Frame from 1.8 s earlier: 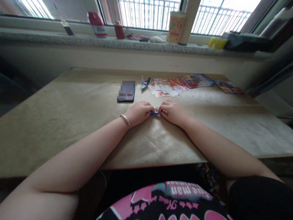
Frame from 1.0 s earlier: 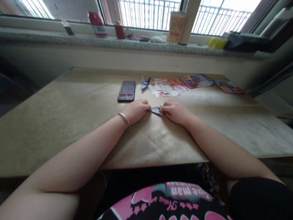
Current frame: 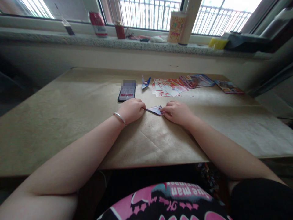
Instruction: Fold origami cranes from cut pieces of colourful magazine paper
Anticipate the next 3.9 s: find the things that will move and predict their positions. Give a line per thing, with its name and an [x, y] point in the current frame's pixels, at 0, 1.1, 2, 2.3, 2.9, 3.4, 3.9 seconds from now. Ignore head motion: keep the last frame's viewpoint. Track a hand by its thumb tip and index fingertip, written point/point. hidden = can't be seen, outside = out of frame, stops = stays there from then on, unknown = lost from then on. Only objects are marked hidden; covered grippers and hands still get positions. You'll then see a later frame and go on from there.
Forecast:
left hand: [143, 108]/[145, 110] [154, 114]/[157, 111] [155, 109]/[155, 105] [152, 107]/[154, 103] [155, 113]/[154, 102] [152, 110]/[151, 107] [153, 110]/[153, 104]
right hand: [164, 113]/[161, 112] [160, 112]/[159, 105] [156, 115]/[156, 106] [156, 112]/[155, 108] [156, 112]/[156, 112] [159, 109]/[159, 108] [158, 110]/[158, 105]

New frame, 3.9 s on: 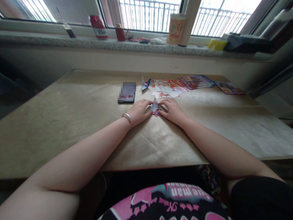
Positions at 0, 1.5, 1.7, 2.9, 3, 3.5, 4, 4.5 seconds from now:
left hand: [153, 111]/[153, 105] [152, 111]/[154, 111] [152, 112]/[154, 113] [147, 113]/[151, 115] [148, 113]/[151, 115] [154, 115]/[157, 114] [153, 115]/[153, 109] [154, 114]/[154, 108]
right hand: [158, 112]/[158, 106] [161, 111]/[158, 112] [162, 111]/[157, 112] [167, 112]/[163, 113] [166, 111]/[163, 113] [160, 113]/[158, 109] [158, 116]/[157, 109] [159, 114]/[160, 114]

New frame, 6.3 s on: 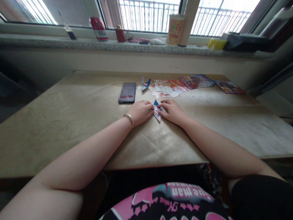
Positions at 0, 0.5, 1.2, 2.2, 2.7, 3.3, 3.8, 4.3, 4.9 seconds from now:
left hand: [154, 111]/[153, 110] [156, 113]/[154, 105] [153, 112]/[154, 108] [153, 113]/[155, 115] [150, 114]/[154, 115] [152, 118]/[159, 116] [156, 122]/[159, 110] [152, 116]/[151, 112] [149, 112]/[148, 110]
right hand: [159, 112]/[157, 107] [157, 112]/[157, 105] [159, 113]/[159, 110] [163, 112]/[158, 114] [166, 112]/[162, 114] [161, 114]/[159, 108] [164, 110]/[157, 110] [168, 111]/[163, 112] [170, 108]/[165, 111]

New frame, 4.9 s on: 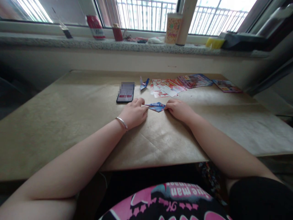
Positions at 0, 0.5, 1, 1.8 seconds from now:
left hand: [147, 112]/[146, 110] [144, 109]/[149, 107] [143, 111]/[146, 111] [152, 113]/[152, 113]
right hand: [168, 108]/[163, 111] [167, 109]/[167, 109] [166, 109]/[167, 109] [156, 113]/[155, 113]

